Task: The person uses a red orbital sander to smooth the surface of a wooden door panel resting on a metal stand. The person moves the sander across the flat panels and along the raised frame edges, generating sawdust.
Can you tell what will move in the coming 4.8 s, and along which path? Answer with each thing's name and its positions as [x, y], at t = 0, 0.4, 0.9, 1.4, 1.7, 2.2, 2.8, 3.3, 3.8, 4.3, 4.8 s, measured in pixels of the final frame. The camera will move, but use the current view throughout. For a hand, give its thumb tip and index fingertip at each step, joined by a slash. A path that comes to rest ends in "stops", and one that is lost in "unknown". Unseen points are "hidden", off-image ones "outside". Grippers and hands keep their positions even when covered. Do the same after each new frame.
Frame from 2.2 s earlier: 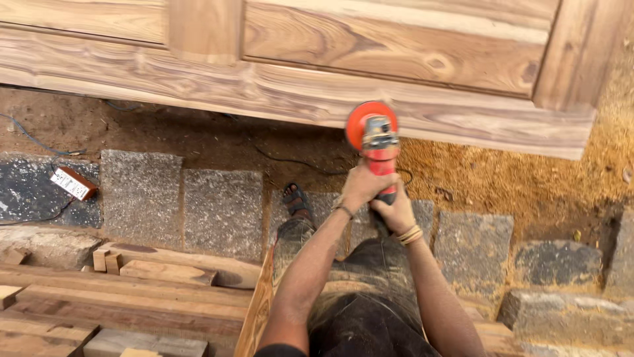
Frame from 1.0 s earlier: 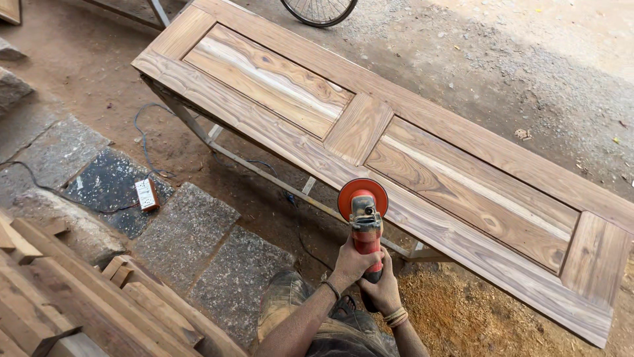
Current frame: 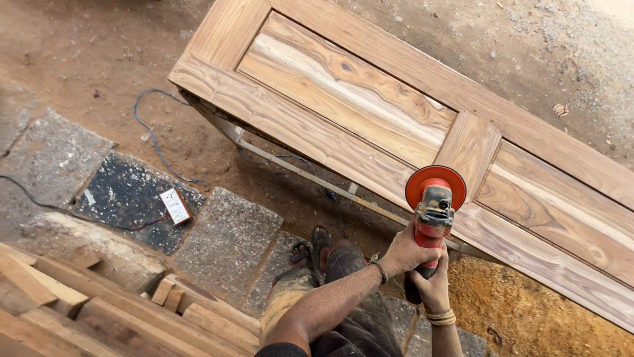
red sander with orange disc: [432, 220] [411, 146] [358, 87] [291, 46] [284, 46] [286, 48] [286, 48] [290, 47] [282, 46] [297, 53] [330, 63]
left hand: [441, 253]/[426, 221] [420, 179]/[407, 152] [370, 101]/[361, 101] [303, 55]/[295, 60] [293, 54]/[288, 63] [293, 54]/[283, 63] [296, 53]/[287, 64] [300, 53]/[291, 65] [292, 51]/[283, 62] [306, 57]/[297, 69] [341, 68]/[329, 77]
right hand: [409, 268]/[435, 238] [387, 198]/[412, 171] [351, 129]/[370, 109] [284, 68]/[302, 58] [275, 67]/[293, 59] [276, 70]/[293, 62] [275, 66]/[291, 59] [277, 63]/[294, 59] [273, 66]/[292, 56] [288, 73]/[309, 65] [320, 82]/[342, 74]

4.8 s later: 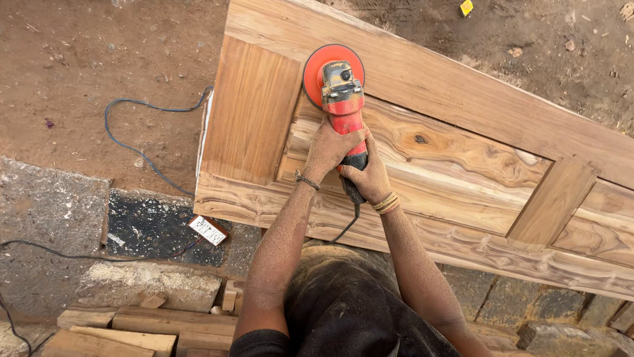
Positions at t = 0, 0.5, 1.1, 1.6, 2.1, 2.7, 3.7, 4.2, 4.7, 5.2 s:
red sander with orange disc: [343, 105] [438, 149] [268, 99] [229, 87] [287, 90] [287, 86] [385, 126] [463, 151] [512, 169] [439, 134]
left hand: [366, 133]/[340, 116] [446, 181]/[418, 161] [287, 128]/[265, 111] [251, 117]/[237, 105] [306, 125]/[283, 103] [311, 117]/[287, 98] [404, 155]/[376, 135] [479, 178]/[450, 155] [514, 196]/[482, 173] [448, 166]/[416, 147]
right hand: [339, 169]/[364, 127] [413, 198]/[431, 176] [265, 162]/[283, 125] [233, 157]/[256, 110] [281, 155]/[299, 131] [279, 152]/[300, 120] [373, 182]/[395, 151] [449, 202]/[464, 176] [486, 209]/[496, 192] [421, 185]/[427, 167]

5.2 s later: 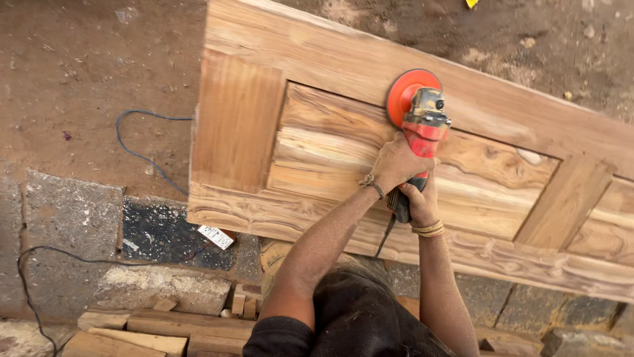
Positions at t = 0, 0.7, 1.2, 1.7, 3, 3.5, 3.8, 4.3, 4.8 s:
red sander with orange disc: [424, 130] [273, 62] [256, 54] [294, 69] [508, 152] [481, 132] [378, 91] [263, 37] [302, 95]
left hand: [433, 163]/[404, 143] [297, 88]/[277, 74] [281, 77]/[263, 73] [322, 97]/[296, 84] [515, 182]/[478, 159] [486, 165]/[455, 142] [391, 126]/[359, 109] [287, 67]/[277, 54] [323, 125]/[306, 109]
right hand: [403, 183]/[412, 164] [277, 127]/[294, 95] [265, 122]/[279, 87] [296, 135]/[320, 97] [484, 197]/[494, 180] [451, 181]/[461, 162] [362, 152]/[377, 129] [268, 109]/[293, 69] [304, 159]/[328, 119]

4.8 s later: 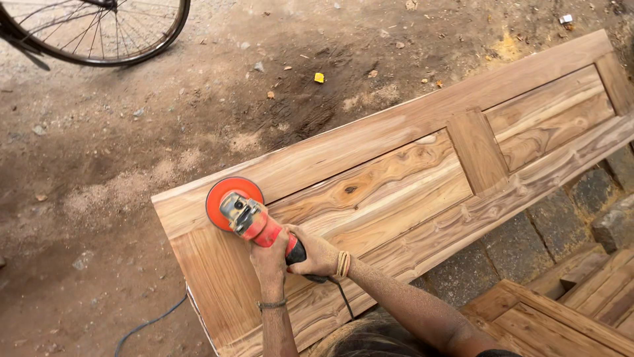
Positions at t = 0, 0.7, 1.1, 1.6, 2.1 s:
red sander with orange disc: [254, 224] [237, 205] [201, 211] [199, 208] [209, 204]
left hand: [284, 232]/[263, 229] [268, 217]/[243, 215] [234, 217]/[214, 216] [233, 214]/[209, 214] [239, 207]/[223, 207]
right hand: [290, 268]/[284, 225] [265, 263]/[263, 212] [238, 262]/[234, 210] [240, 257]/[236, 211] [244, 254]/[245, 201]

